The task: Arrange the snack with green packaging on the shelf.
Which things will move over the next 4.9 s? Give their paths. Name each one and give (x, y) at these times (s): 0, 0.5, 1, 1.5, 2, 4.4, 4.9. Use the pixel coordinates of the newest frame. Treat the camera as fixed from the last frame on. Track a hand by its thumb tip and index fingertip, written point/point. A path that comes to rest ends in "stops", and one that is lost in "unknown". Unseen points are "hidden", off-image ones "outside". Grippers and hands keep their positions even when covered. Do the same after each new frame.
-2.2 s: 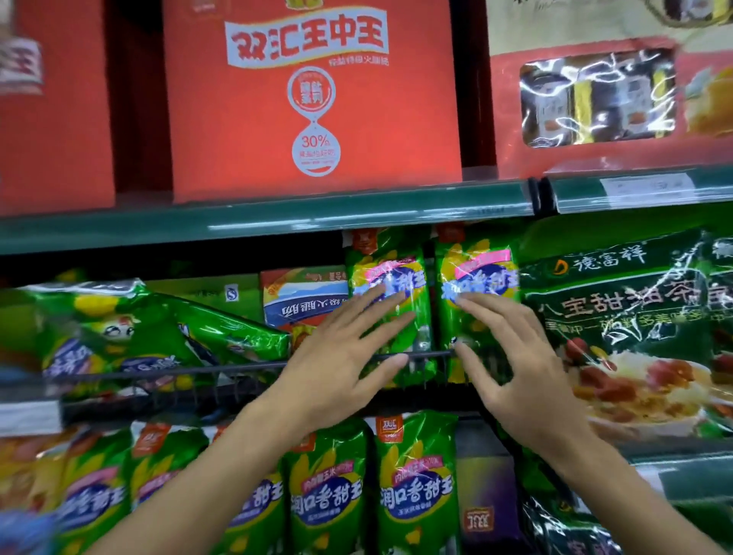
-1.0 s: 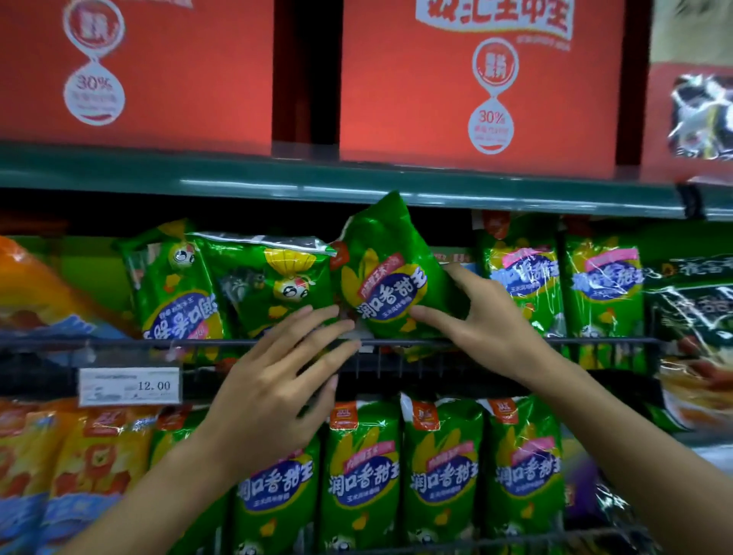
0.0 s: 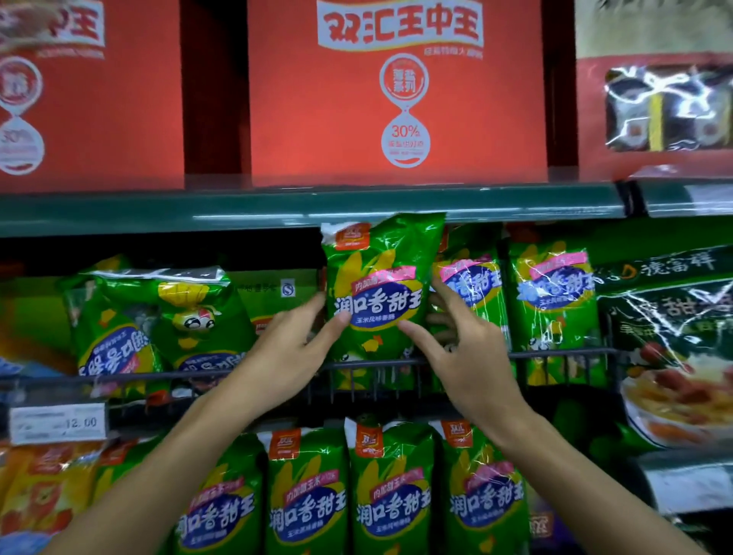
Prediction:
green corn sausage pack: (380, 300) (366, 306) (367, 309) (372, 310) (382, 319) stops
green corn sausage pack: (195, 330) (195, 330) (195, 330) (195, 330) (195, 330) outside outside
left hand: (349, 314)/(341, 303) (348, 307)/(330, 336) (346, 318)/(338, 309) (349, 322)/(345, 322) (377, 360)/(389, 313) outside outside
right hand: (403, 327)/(422, 276) (386, 347)/(407, 304) (390, 349)/(398, 305) (408, 361)/(414, 316) (425, 369)/(436, 316) unknown

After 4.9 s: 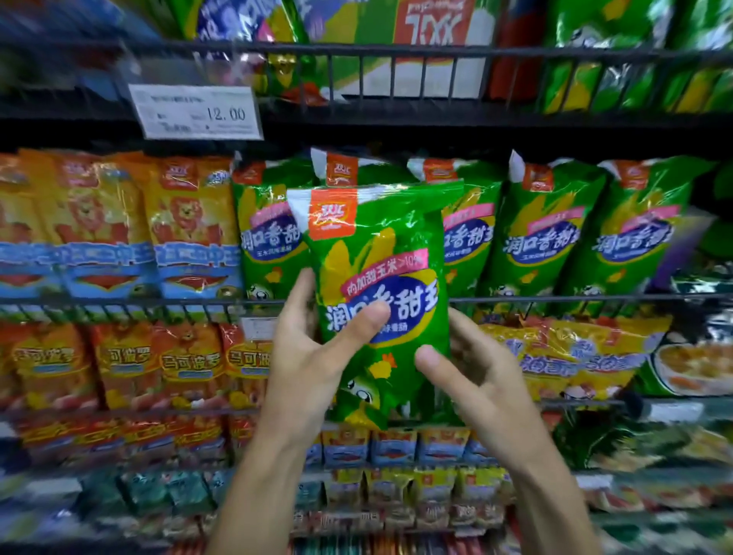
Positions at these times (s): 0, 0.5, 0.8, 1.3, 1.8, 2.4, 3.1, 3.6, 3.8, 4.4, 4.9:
green corn sausage pack: (378, 300) (404, 294) (432, 297) (444, 268) (508, 9) outside outside outside outside outside outside
left hand: (379, 300)/(335, 252) (401, 322)/(396, 290) (413, 338)/(400, 284) (431, 311)/(410, 264) (470, 144)/(465, 71) outside outside outside outside outside outside
right hand: (416, 347)/(406, 299) (420, 348)/(415, 305) (424, 354)/(435, 309) (451, 313)/(447, 276) (503, 81)/outside outside outside outside outside outside outside

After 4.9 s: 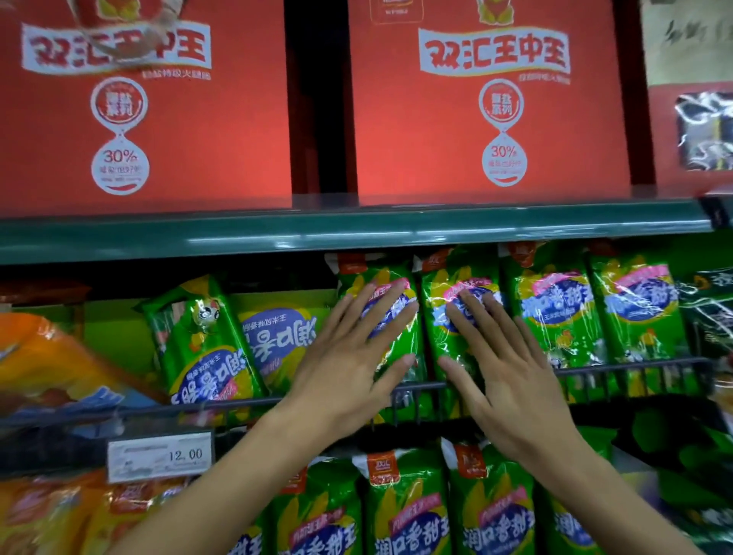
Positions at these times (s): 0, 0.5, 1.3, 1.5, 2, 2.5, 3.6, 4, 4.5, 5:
green corn sausage pack: (204, 352) (204, 352) (205, 338) (182, 344) (227, 331) (250, 296) (258, 339) (263, 339) (272, 338) (272, 344)
left hand: (412, 354)/(416, 295) (375, 364)/(378, 315) (179, 453)/(195, 385) (172, 442)/(194, 394) (213, 374)/(201, 290) (236, 335)/(223, 283) (248, 349)/(259, 366) (266, 334)/(228, 368) (264, 362)/(269, 355) (264, 363)/(260, 380)
right hand: (448, 356)/(456, 298) (440, 370)/(438, 326) (200, 383)/(248, 333) (200, 371)/(220, 314) (290, 311)/(250, 278) (308, 322)/(326, 239) (283, 353)/(293, 290) (257, 328)/(299, 286) (298, 356)/(325, 303) (329, 378)/(345, 326)

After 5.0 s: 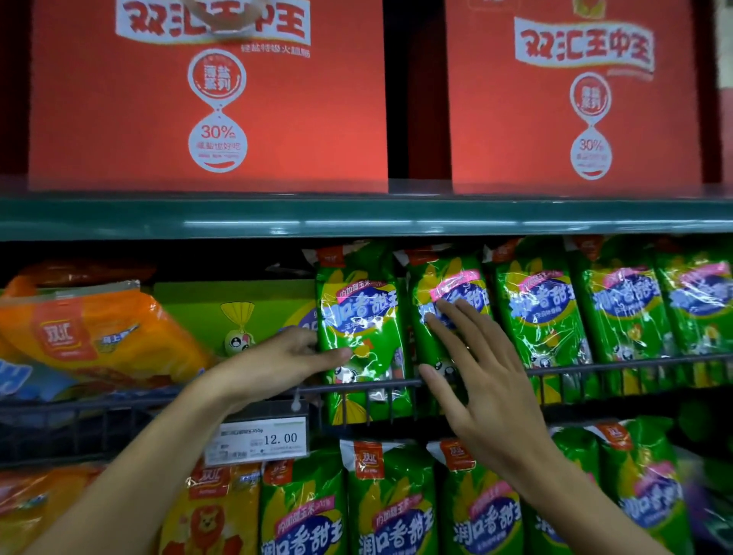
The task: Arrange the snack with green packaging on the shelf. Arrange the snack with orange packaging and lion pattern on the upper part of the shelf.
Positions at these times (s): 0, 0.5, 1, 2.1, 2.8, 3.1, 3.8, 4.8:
orange lion sausage pack: (97, 343) (97, 343) (97, 343) (97, 343) (123, 347) (150, 334) (159, 328) (192, 335)
left hand: (355, 348)/(344, 366) (396, 319)/(387, 272) (407, 314)/(401, 265) (326, 443)/(333, 393) (78, 483)/(93, 412) (101, 418)/(73, 340) (131, 384)/(98, 294) (155, 412)/(179, 352)
right hand: (424, 363)/(430, 313) (433, 329)/(438, 286) (422, 303)/(433, 270) (439, 420)/(438, 368) (162, 381)/(196, 329) (189, 353)/(220, 376) (192, 327)/(226, 374) (213, 354)/(245, 318)

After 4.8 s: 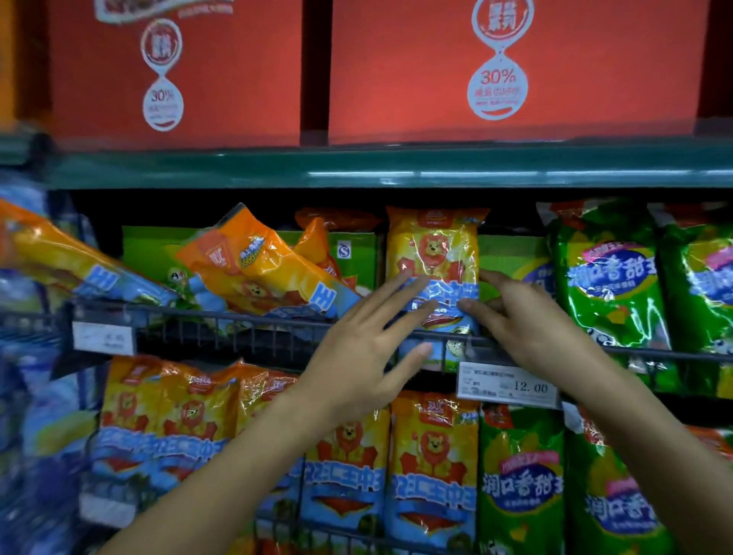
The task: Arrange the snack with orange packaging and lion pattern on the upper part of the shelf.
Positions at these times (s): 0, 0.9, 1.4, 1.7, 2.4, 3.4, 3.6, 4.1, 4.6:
orange lion sausage pack: (435, 280) (420, 282) stops
orange lion sausage pack: (266, 277) (257, 273) (276, 270) (290, 267) (301, 268) (323, 270) (326, 269) stops
orange lion sausage pack: (315, 252) (315, 252) (227, 287) (219, 273) (157, 259) (158, 245) (149, 247) stops
left hand: (431, 342)/(434, 294) (193, 328)/(208, 301) (246, 290)/(242, 272) (241, 280)/(245, 257) (198, 281)/(207, 247) (214, 273)/(208, 226) (218, 281)/(243, 235) (320, 305)/(342, 258) (328, 311)/(346, 258)
right hand: (456, 300)/(470, 270) (270, 308)/(297, 262) (288, 299)/(297, 276) (296, 301)/(315, 284) (306, 299)/(319, 293) (325, 297)/(338, 246) (321, 300)/(340, 248) (372, 289)/(419, 235) (348, 305)/(383, 254)

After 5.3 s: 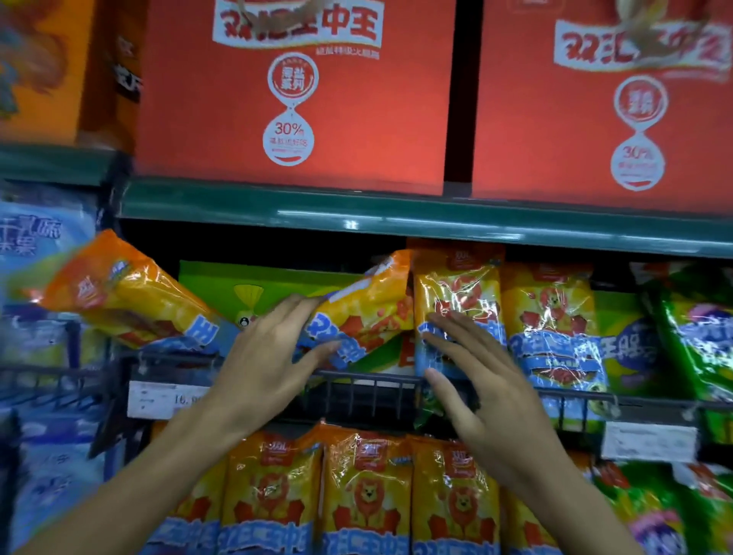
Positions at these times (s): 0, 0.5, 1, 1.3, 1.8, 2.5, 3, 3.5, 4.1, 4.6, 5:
orange lion sausage pack: (353, 315) (350, 278) (344, 312) (349, 310) (346, 317) (347, 321) (346, 315) stops
orange lion sausage pack: (135, 300) (135, 300) (135, 300) (135, 300) (135, 300) (135, 300) (135, 300) (135, 300) (202, 306) (211, 297) (224, 304)
left hand: (344, 339)/(325, 302) (336, 309)/(318, 255) (334, 340)/(335, 298) (332, 329)/(333, 296) (325, 331)/(301, 303) (323, 327)/(300, 263) (304, 372)/(316, 318) (64, 374)/(79, 324) (148, 317)/(156, 265) (177, 292)/(198, 286) (207, 311)/(203, 271)
right hand: (428, 370)/(422, 328) (390, 347)/(406, 276) (364, 351)/(370, 300) (365, 332)/(399, 271) (358, 347)/(390, 285) (353, 375)/(375, 310) (351, 379)/(374, 316) (174, 366)/(202, 293) (224, 355)/(259, 340) (237, 318)/(257, 336) (245, 306)/(252, 334)

